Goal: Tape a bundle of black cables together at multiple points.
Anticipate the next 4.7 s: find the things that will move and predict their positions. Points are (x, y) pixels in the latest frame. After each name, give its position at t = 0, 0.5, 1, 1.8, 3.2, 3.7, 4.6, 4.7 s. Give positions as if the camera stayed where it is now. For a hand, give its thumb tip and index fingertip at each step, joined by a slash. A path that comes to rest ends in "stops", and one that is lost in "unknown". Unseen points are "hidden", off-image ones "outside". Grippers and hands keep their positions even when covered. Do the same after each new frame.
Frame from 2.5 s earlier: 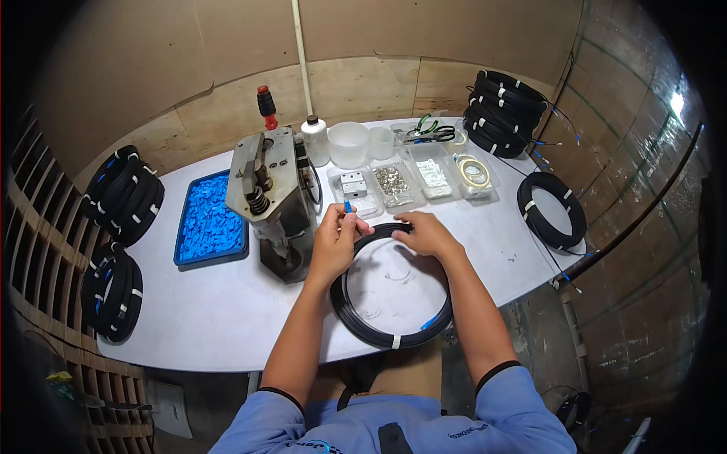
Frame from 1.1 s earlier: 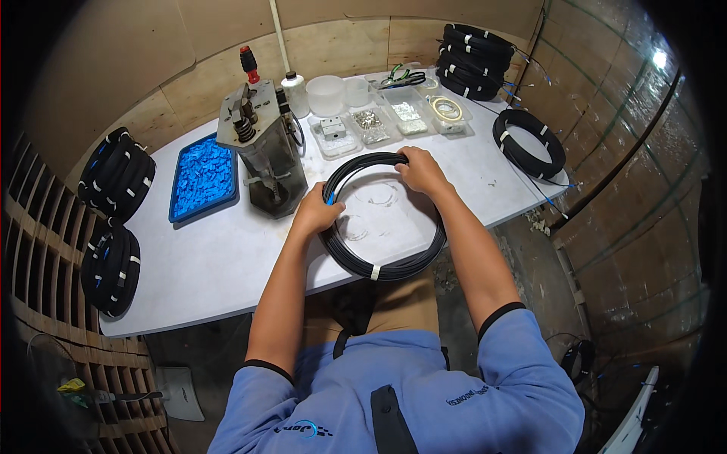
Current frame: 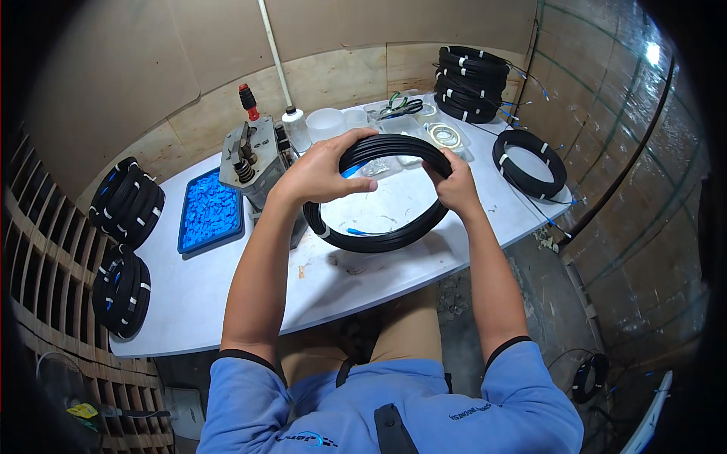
left hand: (369, 179)/(373, 134) (365, 169)/(375, 136) (363, 163)/(365, 145) (370, 153)/(365, 140) (379, 152)/(372, 141) (381, 158)/(372, 148) (389, 159)/(379, 147) (389, 160)/(381, 147)
right hand: (420, 167)/(425, 164) (425, 168)/(429, 164) (419, 175)/(424, 153) (431, 159)/(436, 141) (406, 152)/(409, 134) (402, 153)/(412, 143) (419, 163)/(421, 145) (419, 165)/(421, 145)

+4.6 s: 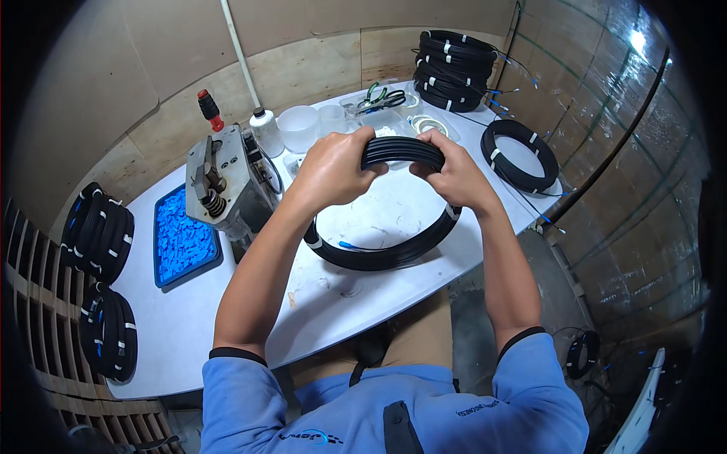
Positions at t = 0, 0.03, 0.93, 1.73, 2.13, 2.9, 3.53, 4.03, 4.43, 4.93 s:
coil of black cable: (382, 204) (383, 206) (382, 204) (382, 207) (382, 207) (394, 222) (400, 222) (398, 220) (391, 212) (390, 211)
roll of white masking tape: (431, 127) (431, 127) (431, 127) (431, 127) (431, 127) (431, 127) (430, 135) (435, 124) (416, 112) (398, 115)
left hand: (381, 170)/(368, 156) (381, 171)/(370, 156) (371, 168)/(362, 156) (367, 169)/(358, 157) (371, 170)/(360, 159) (362, 212)/(356, 196) (365, 221)/(359, 206) (367, 210)/(361, 197) (372, 193)/(384, 125) (384, 179)/(379, 137)
right hand: (414, 172)/(415, 150) (414, 173)/(415, 151) (404, 167)/(408, 152) (405, 171)/(406, 153) (408, 170)/(407, 153) (427, 203)/(420, 168) (434, 151)/(431, 150) (436, 137)/(437, 130) (420, 134)/(422, 125) (399, 130)/(403, 117)

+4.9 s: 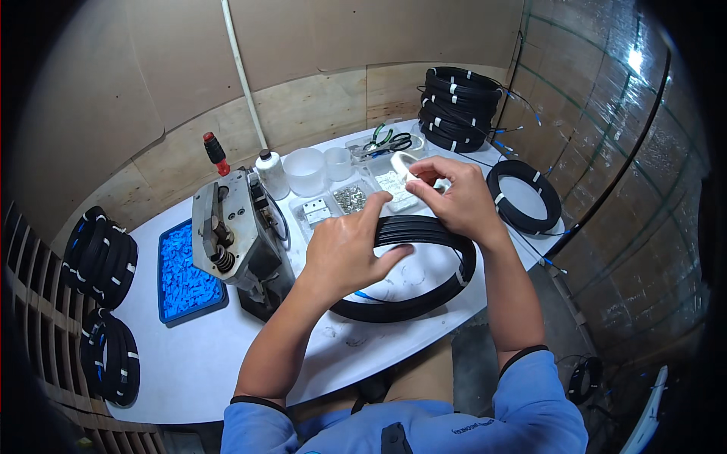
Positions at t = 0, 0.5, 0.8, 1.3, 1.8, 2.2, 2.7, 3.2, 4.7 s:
roll of white masking tape: (407, 170) (388, 179) (385, 187) (392, 207) (402, 208) (431, 166) (443, 189) (432, 215) (429, 219)
left hand: (392, 238)/(387, 194) (380, 213)/(363, 196) (377, 212)/(362, 205) (371, 209)/(362, 207) (371, 212)/(362, 211) (360, 204)/(350, 200) (368, 229)/(368, 213) (373, 232)/(392, 181) (378, 230)/(395, 185)
right hand: (408, 188)/(412, 172) (391, 212)/(411, 185) (390, 224)/(394, 195) (425, 184)/(411, 163) (404, 212)/(400, 210) (432, 170)/(437, 168) (414, 147)/(429, 149) (407, 180)/(428, 183) (412, 177)/(431, 178)

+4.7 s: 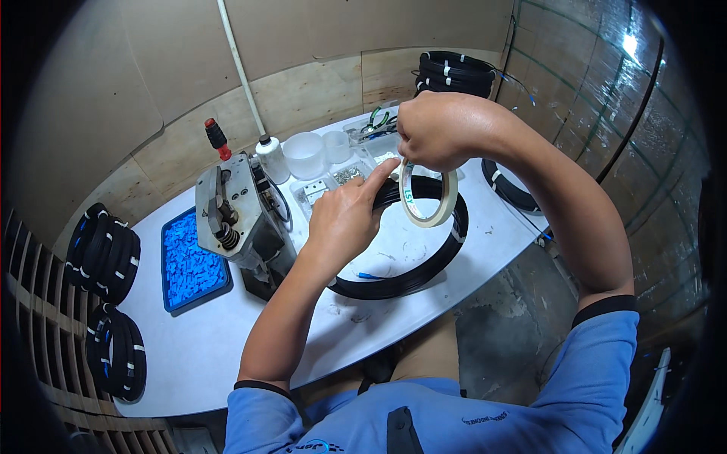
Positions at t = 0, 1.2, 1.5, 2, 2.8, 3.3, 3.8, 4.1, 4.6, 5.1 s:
roll of white masking tape: (428, 190) (434, 194) (441, 198) (440, 198) (437, 200) (420, 241) (397, 237) (402, 251) (410, 254) (396, 235)
left hand: (379, 203)/(395, 159) (385, 207)/(403, 163) (386, 209)/(404, 163) (388, 211)/(403, 173) (384, 205)/(400, 176) (381, 204)/(388, 177) (378, 210)/(384, 185) stops
right hand: (410, 148)/(429, 150) (416, 156)/(431, 155) (420, 156)/(437, 156) (420, 155)/(437, 157) (420, 156)/(435, 158) (418, 212)/(421, 215) (403, 228)/(404, 219) (398, 230)/(390, 230) (401, 220)/(391, 236) (392, 208)/(384, 218)

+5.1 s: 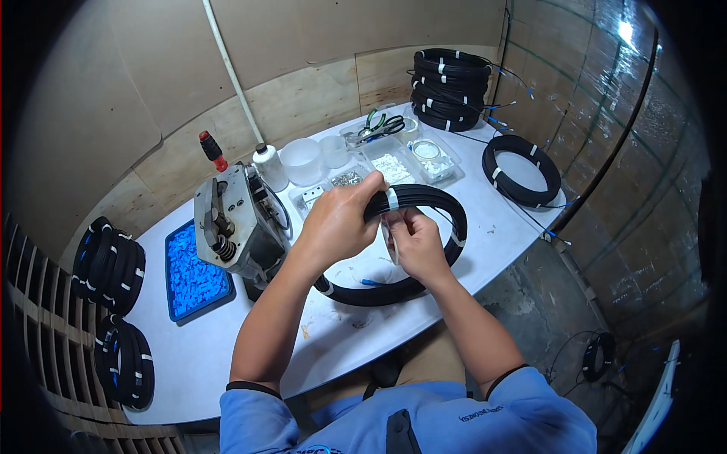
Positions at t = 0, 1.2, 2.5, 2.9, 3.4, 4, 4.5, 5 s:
roll of white masking tape: (393, 239) (393, 230) (395, 149) (395, 249) (401, 242) (404, 242) (402, 247) (410, 235)
right hand: (387, 213)/(380, 223) (382, 193)/(368, 188) (402, 195)/(406, 136) (408, 316)/(425, 285) (398, 217)/(388, 231) (411, 214)/(405, 242) (404, 221)/(399, 247) (398, 219)/(404, 246)

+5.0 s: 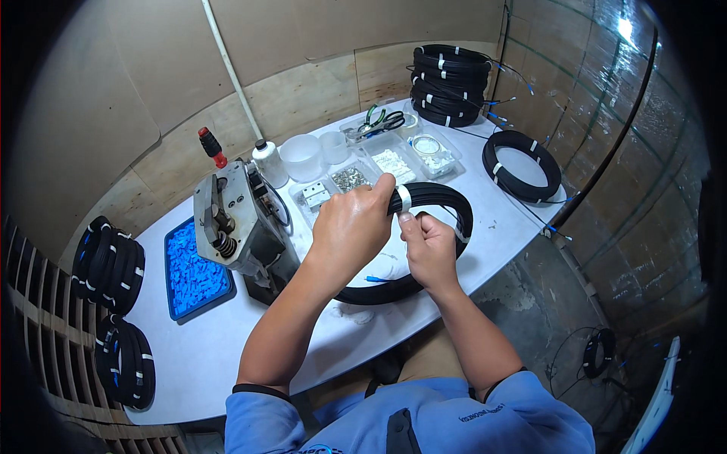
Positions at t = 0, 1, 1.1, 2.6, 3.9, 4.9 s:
coil of black cable: (398, 243) (402, 251) (399, 244) (391, 243) (400, 194) (387, 234)
roll of white masking tape: (412, 230) hidden hidden (452, 197) (479, 224) (427, 189)
left hand: (384, 211)/(376, 197) (412, 215)/(395, 200) (409, 213)/(388, 199) (372, 214)/(366, 193) (347, 234)/(349, 241) (383, 211)/(374, 189)
right hand: (400, 214)/(406, 242) (390, 234)/(405, 245) (388, 237)/(404, 248) (448, 220)/(457, 203) (466, 222)/(480, 214) (424, 205)/(435, 193)

